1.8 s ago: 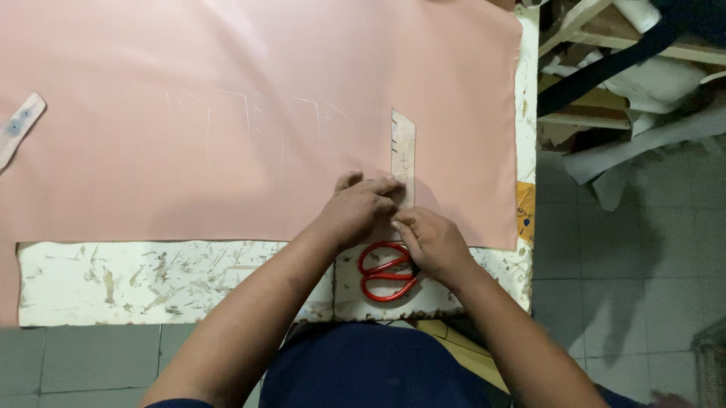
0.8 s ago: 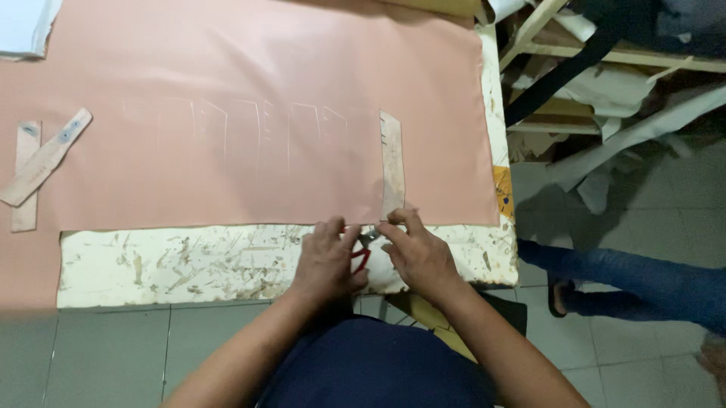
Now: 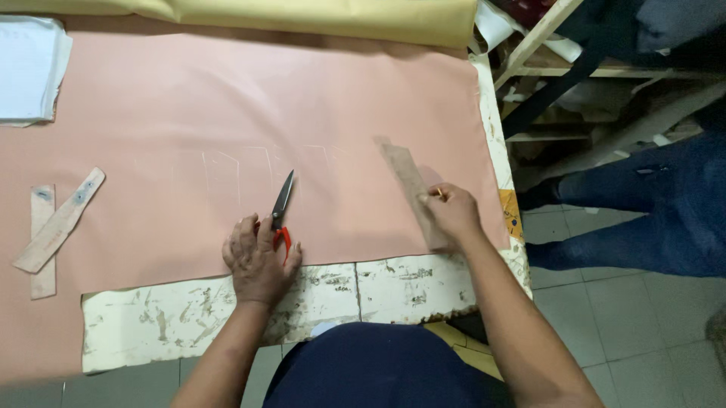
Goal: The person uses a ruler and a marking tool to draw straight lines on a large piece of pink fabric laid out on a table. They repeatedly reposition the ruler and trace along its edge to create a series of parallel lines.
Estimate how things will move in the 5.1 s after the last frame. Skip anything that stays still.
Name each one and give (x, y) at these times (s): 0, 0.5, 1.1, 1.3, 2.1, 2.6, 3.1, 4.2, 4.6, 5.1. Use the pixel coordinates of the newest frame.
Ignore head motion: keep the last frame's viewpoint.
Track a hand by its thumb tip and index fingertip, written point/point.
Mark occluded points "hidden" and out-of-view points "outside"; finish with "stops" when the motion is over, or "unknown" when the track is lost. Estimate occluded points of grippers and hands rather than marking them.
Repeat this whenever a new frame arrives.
thin marking tool: (439, 194) (443, 196) (441, 226) (441, 225) (441, 223) (441, 222) (441, 223) (438, 229) (429, 198) (422, 208)
left hand: (298, 247)/(267, 216) (383, 251)/(390, 228) (393, 258)/(406, 231) (390, 253)/(407, 228) (392, 250)/(404, 228) (388, 254)/(405, 233) (389, 259)/(405, 234) (412, 252)/(418, 237) (417, 259)/(418, 227) (429, 260)/(418, 228)
right hand: (423, 197)/(430, 194) (429, 199)/(431, 190) (425, 256)/(427, 221) (425, 255)/(427, 220) (425, 252)/(426, 218) (424, 253)/(426, 218) (425, 252)/(426, 218) (431, 250)/(429, 220) (426, 201)/(425, 200) (418, 212)/(419, 211)

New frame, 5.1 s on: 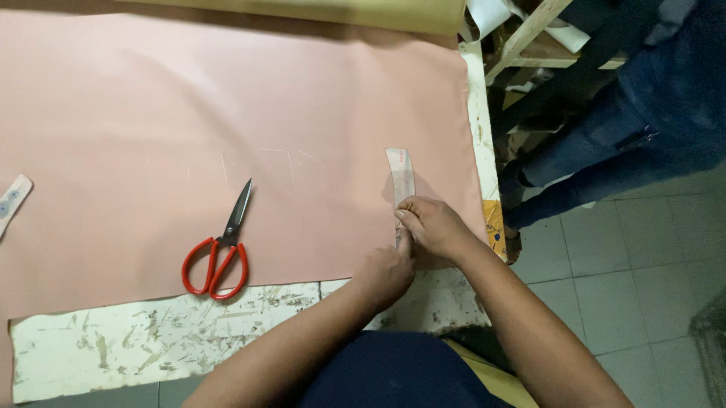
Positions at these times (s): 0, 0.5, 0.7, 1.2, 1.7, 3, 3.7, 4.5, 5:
pale notched ruler template: (404, 206) (404, 210) (404, 207) (402, 208) (400, 207) (398, 206) (400, 207) (396, 207) (435, 239)
thin marking tool: (404, 210) (400, 173) (396, 145) (416, 142) (428, 223) (414, 251) (408, 231) (421, 234) (466, 246)
left hand: (410, 263)/(400, 229) (405, 268)/(407, 239) (404, 256)/(405, 244) (407, 252)/(405, 241) (393, 253)/(398, 232) (390, 222)/(399, 218) (391, 222)/(396, 226) (384, 233)/(380, 222) (398, 227)/(408, 220)
right hand: (399, 214)/(400, 213) (395, 174)/(397, 172) (391, 146)/(391, 145) (410, 142)/(411, 142) (425, 224)/(423, 221) (410, 253)/(409, 249) (405, 233)/(406, 227) (417, 233)/(410, 228) (464, 231)/(448, 243)

